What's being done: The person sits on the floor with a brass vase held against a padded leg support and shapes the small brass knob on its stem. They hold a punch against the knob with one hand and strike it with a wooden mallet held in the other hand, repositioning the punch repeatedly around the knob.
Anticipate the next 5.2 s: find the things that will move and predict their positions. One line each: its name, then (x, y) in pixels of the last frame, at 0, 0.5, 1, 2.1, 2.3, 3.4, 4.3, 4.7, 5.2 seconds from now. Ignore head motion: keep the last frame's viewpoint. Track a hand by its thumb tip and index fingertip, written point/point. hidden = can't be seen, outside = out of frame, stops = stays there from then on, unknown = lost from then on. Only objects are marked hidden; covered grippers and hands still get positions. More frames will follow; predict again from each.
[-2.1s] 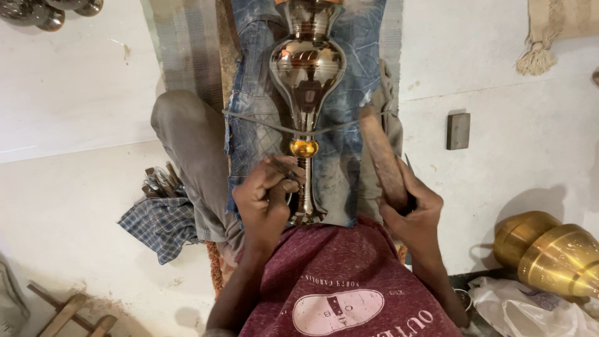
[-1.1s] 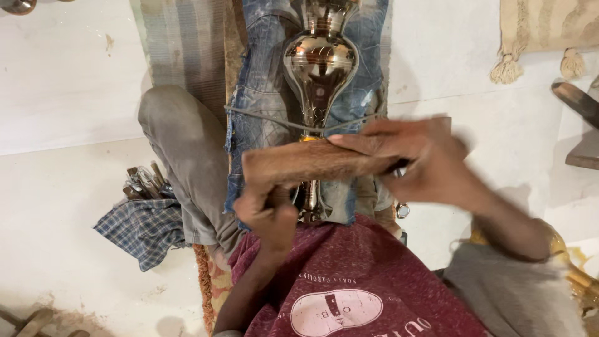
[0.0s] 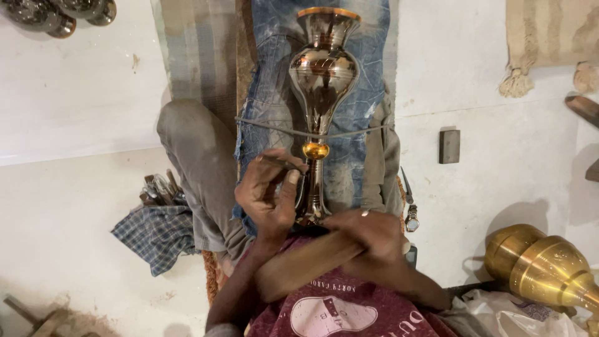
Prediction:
wooden mallet stick: (323, 256) (370, 163) (363, 148) (424, 176) (375, 185) (336, 121) (345, 135) (408, 140) (414, 179)
small metal punch: (288, 165) (311, 159) (306, 171) (342, 187) (320, 167) (307, 159) (318, 166) (334, 178) (298, 142)
left hand: (292, 168)/(293, 161) (298, 169)/(310, 147) (289, 183)/(302, 150) (311, 194)/(340, 176) (300, 188)/(322, 158) (296, 172)/(303, 161) (303, 192)/(317, 158) (309, 196)/(332, 170) (300, 154)/(299, 141)
right hand: (328, 231)/(328, 226) (358, 198)/(364, 189) (404, 167)/(383, 132) (396, 219)/(419, 190) (386, 225)/(398, 187) (401, 147)/(350, 114) (391, 166)/(373, 120) (400, 190)/(418, 147) (382, 212)/(401, 187)

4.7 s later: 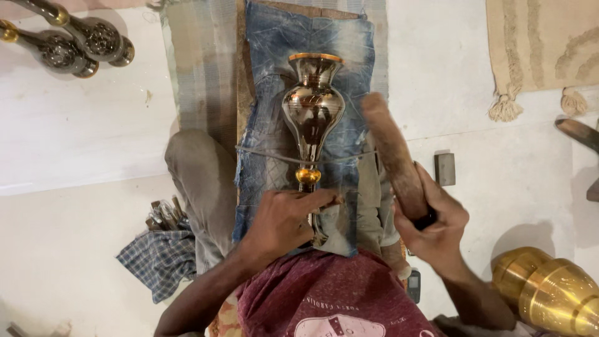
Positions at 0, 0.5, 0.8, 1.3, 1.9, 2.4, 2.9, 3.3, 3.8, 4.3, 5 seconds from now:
wooden mallet stick: (401, 164) (409, 202) (391, 171) (370, 152) (337, 150) (328, 158) (331, 169) (327, 148) (366, 181) (365, 158) (330, 160)
small metal punch: (331, 201) (295, 168) (309, 177) (319, 178) (309, 184) (302, 195) (299, 206) (308, 193) (314, 193) (321, 190) (312, 192)
left hand: (307, 220)/(330, 194) (297, 179)/(296, 167) (306, 191)/(313, 176) (305, 186)/(323, 171) (301, 193)/(307, 187) (299, 205)/(306, 199) (294, 208)/(295, 199) (296, 210)/(308, 191) (301, 200)/(315, 188) (308, 194)/(322, 183) (304, 200)/(313, 191)
right hand: (396, 212)/(409, 171) (380, 235)/(397, 210) (357, 211)/(367, 193) (399, 201)/(394, 153) (397, 171)/(342, 139) (372, 167)/(307, 137) (384, 184)/(289, 160) (391, 179)/(342, 147) (405, 222)/(381, 173) (414, 194)/(387, 151) (381, 169)/(311, 147)

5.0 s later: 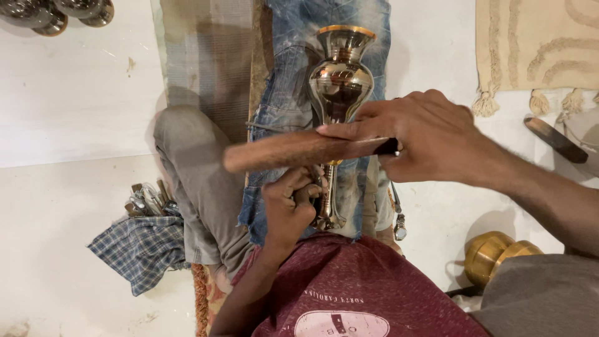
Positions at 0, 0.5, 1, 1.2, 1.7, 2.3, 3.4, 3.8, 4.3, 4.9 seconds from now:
wooden mallet stick: (342, 142) (395, 141) (365, 202) (294, 259) (370, 213) (420, 157) (349, 120) (378, 168) (374, 198) (388, 241)
small metal punch: (314, 176) (288, 165) (319, 154) (315, 147) (335, 164) (333, 170) (317, 169) (334, 171) (335, 182) (342, 208)
left hand: (306, 185)/(317, 175) (299, 173)/(294, 153) (308, 163)/(327, 144) (310, 156)/(327, 139) (310, 176)/(340, 155) (307, 180)/(334, 161) (302, 181)/(318, 157) (307, 194)/(331, 166) (304, 192)/(343, 177) (314, 190)/(344, 199)
right hand: (392, 153)/(324, 128) (362, 187)/(364, 181) (334, 232)/(338, 215) (323, 226)/(325, 214) (343, 227)/(344, 216) (418, 198)/(444, 161) (367, 177)/(371, 130) (397, 204)/(413, 166) (375, 237)/(393, 203) (376, 250)/(398, 235)

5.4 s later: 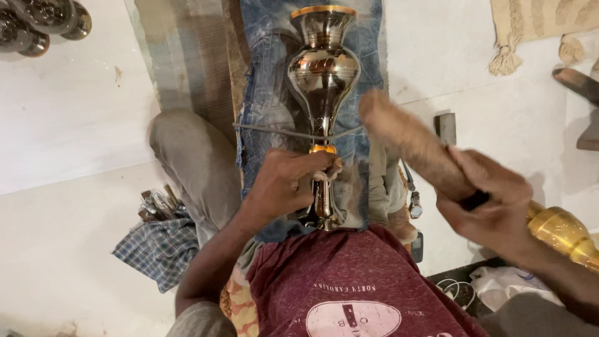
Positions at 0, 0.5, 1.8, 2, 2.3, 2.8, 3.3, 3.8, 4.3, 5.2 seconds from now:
wooden mallet stick: (423, 154) (376, 122) (375, 175) (403, 192) (430, 216) (461, 230) (414, 218) (395, 160) (340, 131) (415, 154)
small metal punch: (332, 168) (307, 162) (333, 177) (343, 188) (341, 194) (348, 190) (348, 190) (329, 171) (310, 164) (337, 177)
left hand: (310, 169)/(331, 164) (302, 172)/(308, 158) (317, 188)/(345, 175) (309, 188)/(342, 183) (324, 181)/(347, 191) (318, 174)/(349, 188) (325, 172)/(356, 190) (310, 181)/(336, 164) (304, 174)/(311, 162) (311, 186)/(334, 172)
right hand: (443, 197)/(445, 157) (421, 137)/(349, 102) (399, 214)/(404, 177) (409, 219)/(416, 195) (424, 234)/(454, 227) (423, 242)/(443, 222) (422, 240)/(441, 222) (430, 187)/(424, 160) (394, 149)/(355, 122) (416, 198)/(441, 151)

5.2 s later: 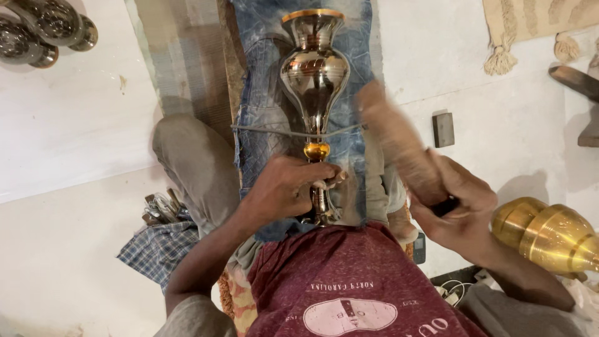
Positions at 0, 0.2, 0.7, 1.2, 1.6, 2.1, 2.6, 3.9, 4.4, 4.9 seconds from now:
wooden mallet stick: (410, 152) (409, 172) (403, 177) (369, 109) (390, 138) (445, 207) (414, 167) (328, 252) (316, 281) (372, 144)
small metal punch: (335, 178) (341, 181) (305, 145) (314, 153) (331, 157) (343, 182) (346, 158) (291, 173) (296, 160) (317, 167)
left hand: (310, 187)/(332, 172) (318, 187)/(345, 174) (312, 152)/(314, 139) (308, 155)/(316, 143) (315, 171)/(332, 152) (311, 182)/(343, 175) (320, 170)/(347, 153) (305, 181)/(293, 165) (306, 171)/(304, 153) (313, 168)/(325, 165)
right hand: (413, 196)/(435, 147) (424, 210)/(443, 174) (402, 217)/(417, 180) (382, 166)/(392, 119) (430, 167)/(407, 131) (439, 211)/(467, 209) (428, 206)/(436, 167) (342, 219)/(345, 200) (338, 230)/(334, 221) (401, 178)/(394, 139)

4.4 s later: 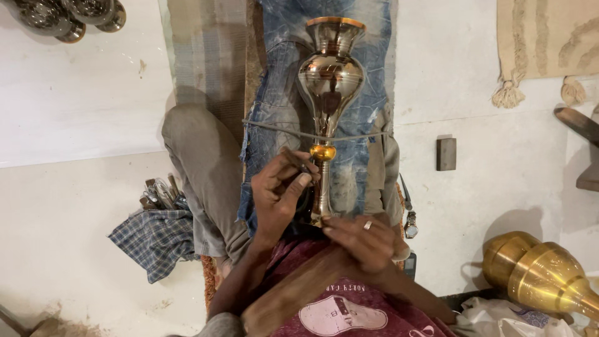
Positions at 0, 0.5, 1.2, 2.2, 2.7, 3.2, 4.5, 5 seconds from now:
wooden mallet stick: (304, 286) (376, 157) (382, 135) (362, 154) (393, 192) (377, 165) (364, 162) (363, 176)
small metal punch: (299, 163) (320, 173) (313, 169) (324, 178) (328, 181) (331, 184) hidden hidden
left hand: (308, 175)/(308, 157) (315, 173)/(328, 172) (309, 177)/(319, 168) (309, 188)/(321, 172) (310, 200)/(333, 194) (314, 194)/(333, 180) (300, 199)/(314, 176) (302, 211)/(322, 190)
right hand: (332, 238)/(329, 228) (400, 194)/(398, 155) (414, 151)/(351, 125) (405, 176)/(376, 142) (417, 218)/(411, 183) (425, 191)/(389, 155) (405, 178)/(369, 151) (403, 203)/(387, 164)

